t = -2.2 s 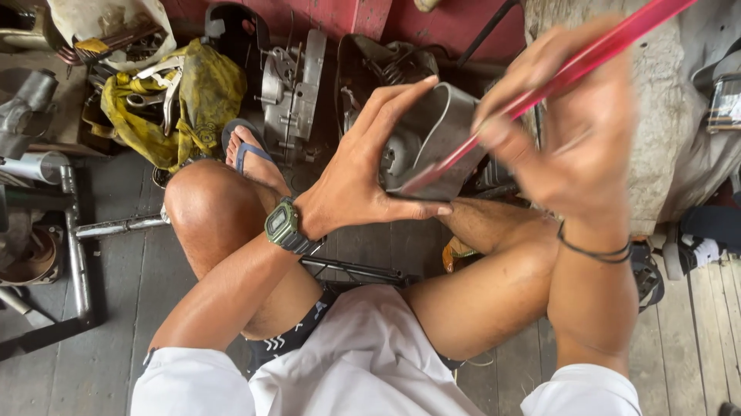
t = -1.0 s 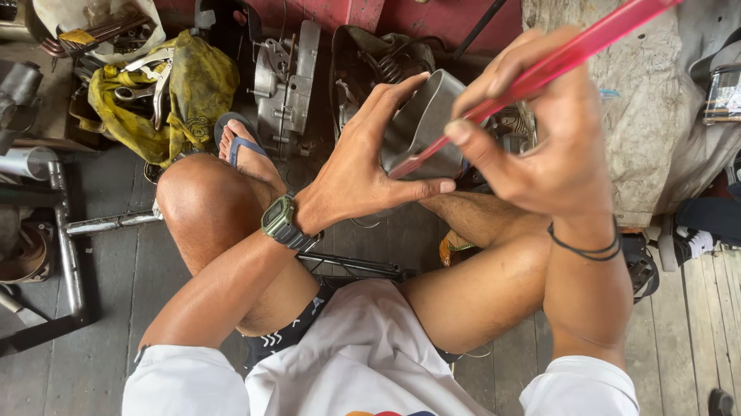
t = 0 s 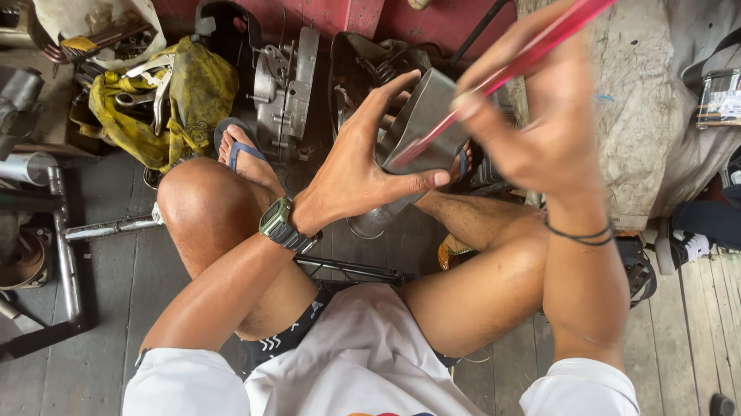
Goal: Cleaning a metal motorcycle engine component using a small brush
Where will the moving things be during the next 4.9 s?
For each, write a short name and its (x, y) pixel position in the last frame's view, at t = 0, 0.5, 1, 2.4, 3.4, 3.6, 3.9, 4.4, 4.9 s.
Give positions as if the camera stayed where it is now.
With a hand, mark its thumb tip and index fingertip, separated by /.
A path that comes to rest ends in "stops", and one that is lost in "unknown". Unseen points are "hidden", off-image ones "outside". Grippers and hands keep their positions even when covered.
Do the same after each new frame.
gray cast metal engine housing: (418, 141) (422, 142) (419, 142) (415, 131) stops
red toothbrush: (496, 81) (509, 54) (507, 51) (534, 52) (551, 54) (527, 69) (534, 55) (519, 69) (493, 74)
left hand: (445, 179)/(416, 74) (445, 175)/(418, 71) (446, 176)/(417, 69) (439, 189)/(408, 55) stops
right hand: (458, 89)/(503, 42) (471, 60)/(515, 13) (479, 43)/(498, 44) (506, 63)/(557, 17) (529, 47)/(574, 14) (502, 78)/(544, 37) (506, 56)/(525, 56) (489, 71)/(508, 61) (461, 91)/(497, 48)

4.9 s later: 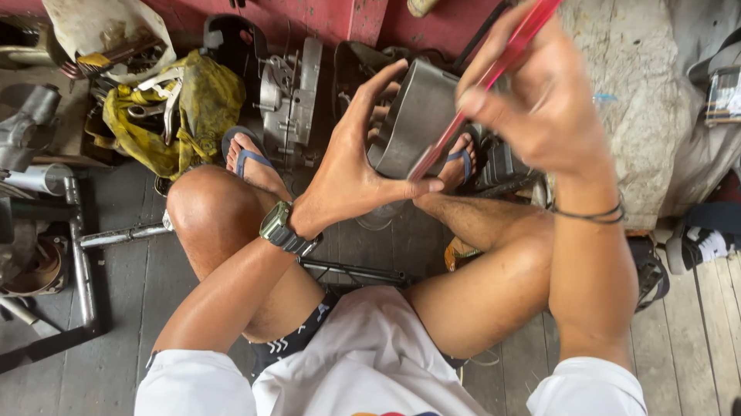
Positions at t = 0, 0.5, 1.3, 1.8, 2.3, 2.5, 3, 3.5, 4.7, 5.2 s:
gray cast metal engine housing: (415, 129) (415, 127) (420, 130) (423, 135) (422, 136) (416, 133) (419, 132) (419, 134) (426, 142) (420, 134)
red toothbrush: (489, 79) (502, 70) (503, 64) (509, 57) (494, 62) (459, 85) (480, 67) (502, 48) (505, 62) (500, 67)
left hand: (440, 187)/(403, 64) (438, 184)/(402, 62) (440, 190)/(408, 66) (443, 192)/(410, 69) (443, 192)/(409, 68) (441, 193)/(406, 70) (440, 192)/(406, 66) (439, 196)/(407, 69) (444, 210)/(420, 81) (442, 203)/(409, 70)
right hand: (457, 95)/(491, 53) (466, 87)/(506, 43) (472, 74)/(513, 26) (478, 61)/(517, 32) (462, 65)/(491, 40) (427, 104)/(461, 63) (450, 82)/(488, 32) (468, 55)/(491, 34) (475, 69)/(515, 28) (465, 78)/(509, 36)

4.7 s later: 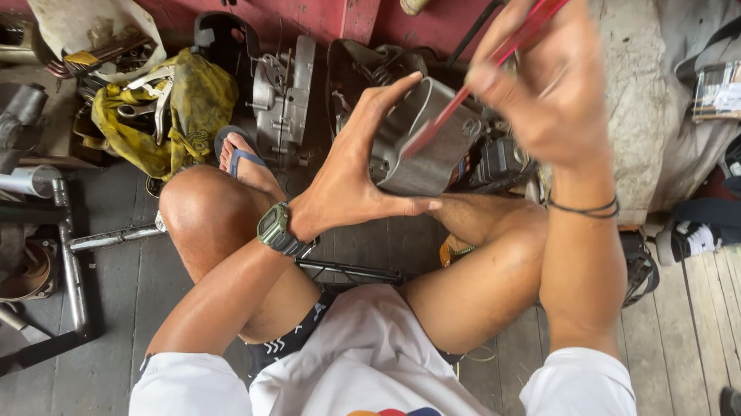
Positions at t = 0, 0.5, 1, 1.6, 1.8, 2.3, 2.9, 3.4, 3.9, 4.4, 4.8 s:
gray cast metal engine housing: (421, 139) (415, 131) (409, 127) (407, 125) (405, 121) (407, 120) (407, 126) (405, 135) (406, 162) (407, 176) (406, 179)
red toothbrush: (498, 58) (493, 63) (483, 74) (539, 55) (528, 59) (529, 52) (524, 56) (515, 60) (505, 80) (497, 88) (475, 99)
left hand: (440, 206)/(414, 78) (438, 199)/(403, 67) (434, 192)/(396, 62) (431, 188)/(391, 59) (427, 185)/(393, 56) (426, 182)/(392, 53) (429, 185)/(395, 58) (420, 178)/(400, 61) (404, 162)/(418, 98) (392, 126)/(426, 131) (396, 128)/(427, 122)
right hand: (469, 66)/(507, 24) (459, 75)/(502, 32) (451, 90)/(491, 50) (506, 59)/(557, 23) (496, 70)/(542, 34) (497, 60)/(541, 16) (496, 66)/(530, 29) (485, 76)/(524, 38) (470, 108)/(501, 64) (467, 104)/(488, 60) (449, 116)/(465, 80)

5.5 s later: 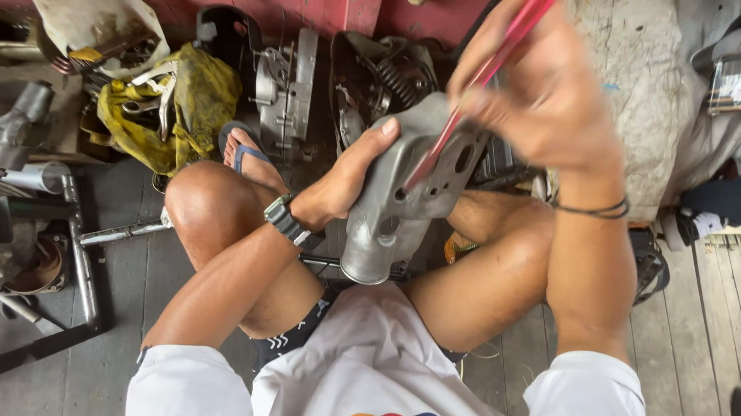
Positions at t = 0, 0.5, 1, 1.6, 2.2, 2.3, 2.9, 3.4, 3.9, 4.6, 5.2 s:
gray cast metal engine housing: (412, 183) (416, 182) (416, 185) (414, 182) (417, 182) (406, 186) (402, 175) (399, 166) (401, 160) (393, 143) (387, 135)
red toothbrush: (479, 80) (501, 47) (480, 57) (479, 57) (478, 65) (438, 104) (465, 98) (465, 96) (491, 76) (488, 66) (489, 64)
left hand: (394, 124)/(424, 141) (392, 118)/(437, 144) (393, 124)/(436, 146) (392, 118)/(439, 137) (394, 116)/(428, 154) (395, 118)/(409, 163) (378, 108)/(415, 136) (374, 105)/(414, 125) (373, 100)/(411, 120) (351, 83)/(414, 80) (337, 75)/(420, 77)
right hand: (455, 96)/(458, 89) (484, 48)/(484, 67) (458, 61)/(466, 71) (454, 59)/(471, 66) (452, 74)/(463, 81) (412, 126)/(429, 88) (433, 116)/(469, 73) (437, 116)/(450, 96) (457, 86)/(470, 89) (457, 77)/(465, 83) (461, 77)/(493, 41)

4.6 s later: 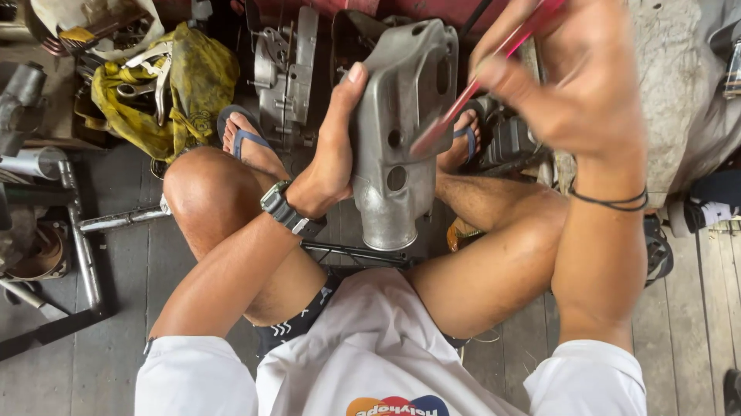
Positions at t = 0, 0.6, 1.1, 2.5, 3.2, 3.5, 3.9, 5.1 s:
gray cast metal engine housing: (401, 132) (394, 124) (410, 140) (404, 135) (410, 136) (408, 132) (404, 133) (392, 151)
red toothbrush: (505, 50) (506, 47) (509, 34) (490, 53) (515, 33) (522, 27) (480, 74) (555, 130)
left hand: (358, 68)/(423, 65) (343, 59)/(429, 62) (377, 72)/(414, 86) (369, 67)/(433, 66) (376, 66)/(431, 68) (371, 67)/(423, 77) (368, 66)/(433, 65) (319, 106)/(392, 92)
right hand: (472, 61)/(478, 68) (477, 61)/(511, 22) (474, 44)/(491, 48) (455, 67)/(489, 24) (480, 39)/(506, 32) (477, 49)/(495, 43) (453, 91)/(480, 39) (529, 125)/(574, 115)

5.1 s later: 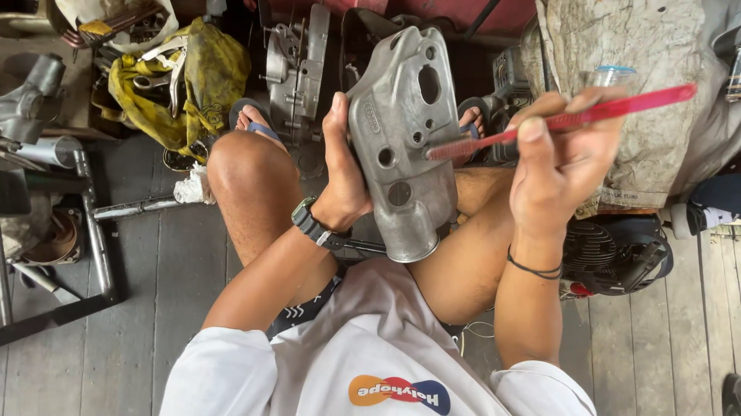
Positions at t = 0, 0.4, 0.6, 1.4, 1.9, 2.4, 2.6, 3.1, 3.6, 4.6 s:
gray cast metal engine housing: (402, 141) (392, 145) (387, 149) (397, 162) (396, 164) (393, 164) (393, 162) (393, 157) (399, 159) (399, 163)
red toothbrush: (556, 122) (521, 144) (492, 151) (502, 158) (490, 161) (492, 164) (511, 161) (521, 157) (521, 157) (496, 158)
left hand: (335, 96)/(403, 85) (323, 106)/(386, 95) (323, 108)/(376, 107) (342, 116)/(387, 120) (337, 120)/(389, 122) (339, 117)/(382, 123) (338, 116)/(385, 120) (340, 110)/(374, 118) (346, 113)/(395, 119) (346, 106)/(393, 117)
right hand: (531, 117)/(573, 109) (494, 149)/(522, 143) (474, 156)/(504, 147) (483, 159)/(511, 153) (468, 166)/(499, 157) (475, 167)/(502, 159) (495, 158)/(520, 157) (514, 153)/(529, 151) (510, 153)/(531, 155) (482, 155)/(503, 153)

